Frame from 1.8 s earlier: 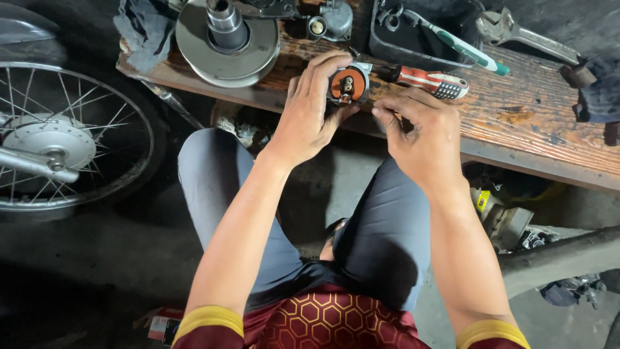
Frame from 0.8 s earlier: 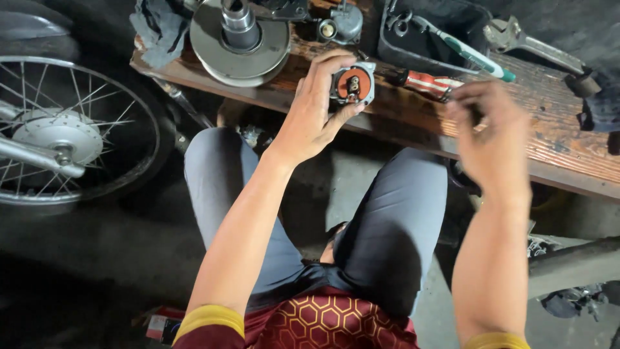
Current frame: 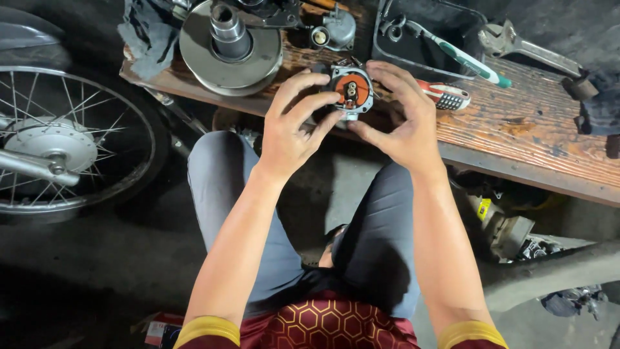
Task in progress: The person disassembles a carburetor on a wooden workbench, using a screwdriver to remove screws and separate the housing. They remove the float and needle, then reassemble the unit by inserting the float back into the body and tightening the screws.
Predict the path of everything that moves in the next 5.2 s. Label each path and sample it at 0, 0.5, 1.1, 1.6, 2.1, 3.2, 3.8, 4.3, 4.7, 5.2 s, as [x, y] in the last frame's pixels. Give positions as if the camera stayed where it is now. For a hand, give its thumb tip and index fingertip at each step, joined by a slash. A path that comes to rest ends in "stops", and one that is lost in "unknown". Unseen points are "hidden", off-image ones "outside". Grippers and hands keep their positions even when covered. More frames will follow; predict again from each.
left hand: [341, 115]/[336, 98] [333, 100]/[332, 98] [337, 111]/[334, 102] stops
right hand: [350, 127]/[369, 71] [344, 128]/[366, 73] [345, 129]/[365, 72] [345, 128]/[364, 70] [345, 128]/[364, 70] [346, 129]/[364, 72] [346, 131]/[365, 73] [348, 132]/[365, 76] [349, 134]/[368, 77] [354, 121]/[372, 84]

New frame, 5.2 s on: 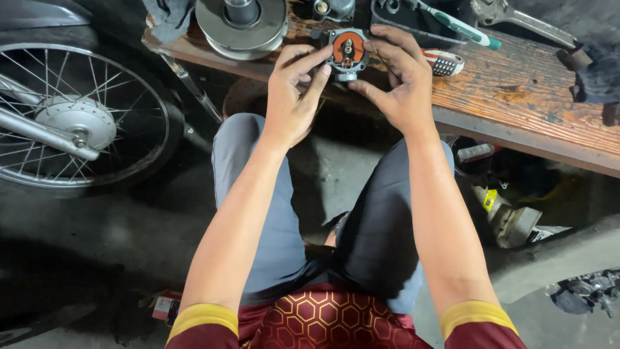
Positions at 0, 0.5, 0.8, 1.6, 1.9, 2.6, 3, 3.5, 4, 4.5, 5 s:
orange carburetor float: [348, 47] [342, 51] [342, 50] [341, 55] [338, 54] [340, 51] [341, 50] [341, 52] [341, 49] [352, 41] outside
left hand: [329, 72]/[334, 52] [329, 68]/[326, 58] [330, 66]/[325, 51] [331, 77]/[332, 73] [330, 79]/[328, 73] [332, 76]/[330, 70] [335, 78]/[329, 70] [333, 76]/[329, 70] [336, 81]/[331, 68] [346, 69]/[339, 38] [350, 20]/outside
right hand: [348, 86]/[364, 45] [350, 79]/[357, 49] [354, 67]/[359, 40] [331, 93]/[345, 42] [329, 92]/[344, 41] [329, 89]/[351, 38] [329, 88]/[351, 36] [352, 67]/[354, 44] [353, 64]/[356, 44] [362, 64]/[365, 37] [369, 62]/[377, 24]

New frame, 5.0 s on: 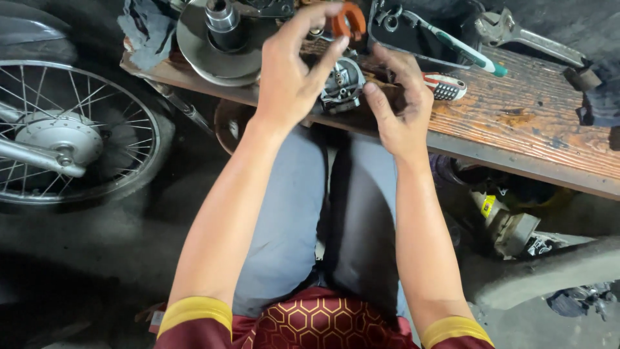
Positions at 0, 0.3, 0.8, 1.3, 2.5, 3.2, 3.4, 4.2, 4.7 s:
gray metal carburetor body: [340, 84] [336, 78] [336, 71] [340, 75] [328, 72] [331, 69] [331, 72] [336, 71] [339, 74]
orange carburetor float: [348, 21] [356, 6] [355, 13] hidden [342, 13] stops
gray metal float bowl with brass plug: [332, 24] [335, 21] [339, 16] [418, 9] [415, 16] stops
left hand: [345, 45]/[336, 9] [351, 27]/outside [322, 35]/[346, 0] outside [347, 100]/[320, 44] [352, 102]/[330, 47] [356, 103]/[333, 49] [346, 111]/[336, 47] [355, 108]/[347, 49]
right hand: [365, 87]/[374, 49] [349, 93]/[361, 55] [337, 101]/[354, 57] [336, 100]/[356, 59] [354, 32]/[350, 16] [390, 95]/[385, 88] [385, 100]/[383, 92] stops

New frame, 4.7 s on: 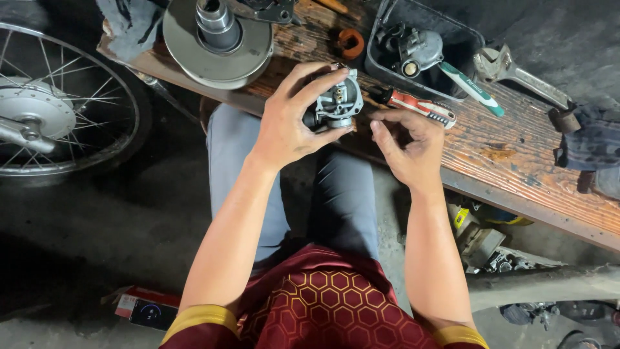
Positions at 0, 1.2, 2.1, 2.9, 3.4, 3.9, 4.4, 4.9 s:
small brass carburetor jet: [339, 95] hidden hidden hidden [363, 95] [364, 95] [365, 95] [371, 93]
left hand: [348, 131]/[346, 74] [345, 124]/[325, 69] [333, 125]/[349, 68] [335, 127]/[349, 75] stops
right hand: [378, 126]/[376, 119] [351, 92]/[359, 87] [364, 96]/[371, 100] [367, 95]/[367, 96] [369, 105]/[367, 91] [371, 106]/[371, 96] [371, 100]/[376, 100] [386, 98]/[386, 90]

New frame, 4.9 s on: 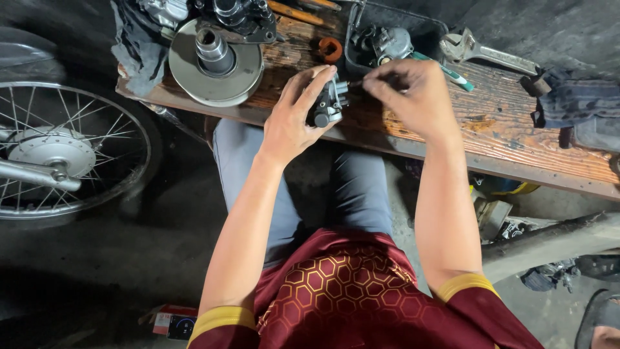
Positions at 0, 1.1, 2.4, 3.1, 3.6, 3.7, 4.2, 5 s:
gray metal carburetor body: [329, 102] [331, 98] [346, 101] [346, 103] [343, 96] [344, 98] [354, 112] [355, 132]
stars-and-stripes handled screwdriver: hidden [391, 96] [415, 113] [417, 113] [428, 108] [422, 106] [408, 103] [407, 103]
left hand: [334, 121]/[331, 69] [342, 119]/[327, 71] [330, 119]/[361, 70] [327, 119]/[359, 71] [347, 125]/[342, 60] [361, 129]/[341, 59] [336, 107]/[351, 88] [335, 127]/[365, 93]
right hand: [371, 86]/[369, 79] [403, 114]/[411, 89] [445, 114]/[440, 109] [446, 112]/[445, 109] [457, 107]/[453, 106] [450, 106]/[445, 103] [429, 106]/[432, 97] [426, 105]/[427, 102]

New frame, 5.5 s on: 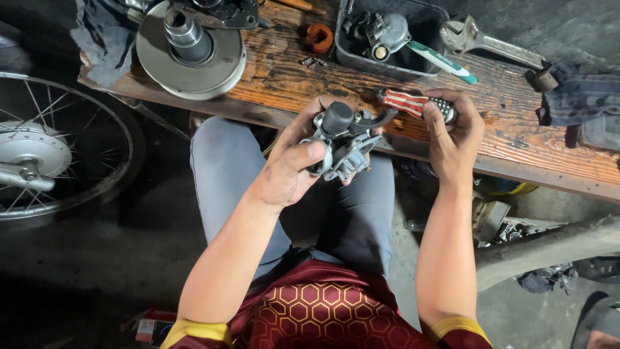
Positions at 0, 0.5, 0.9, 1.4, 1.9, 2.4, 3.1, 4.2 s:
gray metal carburetor body: [343, 143] [348, 140] [350, 138] [350, 134] [329, 96] [333, 97] [325, 95] [330, 101]
stars-and-stripes handled screwdriver: [404, 102] [403, 102] [402, 102] [406, 102] [424, 110] [425, 112] [415, 114] [413, 117]
left hand: [322, 149]/[358, 105] [370, 177]/[349, 111] [369, 164]/[342, 96] [372, 166]/[346, 98] [335, 127]/[331, 62] [337, 124]/[338, 66] [331, 120]/[328, 64] [347, 136]/[339, 73]
right hand: [427, 107]/[428, 102] [426, 108]/[430, 98] [426, 105]/[428, 96] [431, 103]/[433, 96] [465, 110]/[457, 104] [464, 113]/[457, 106] [446, 116]/[443, 109] [436, 108]/[435, 114]

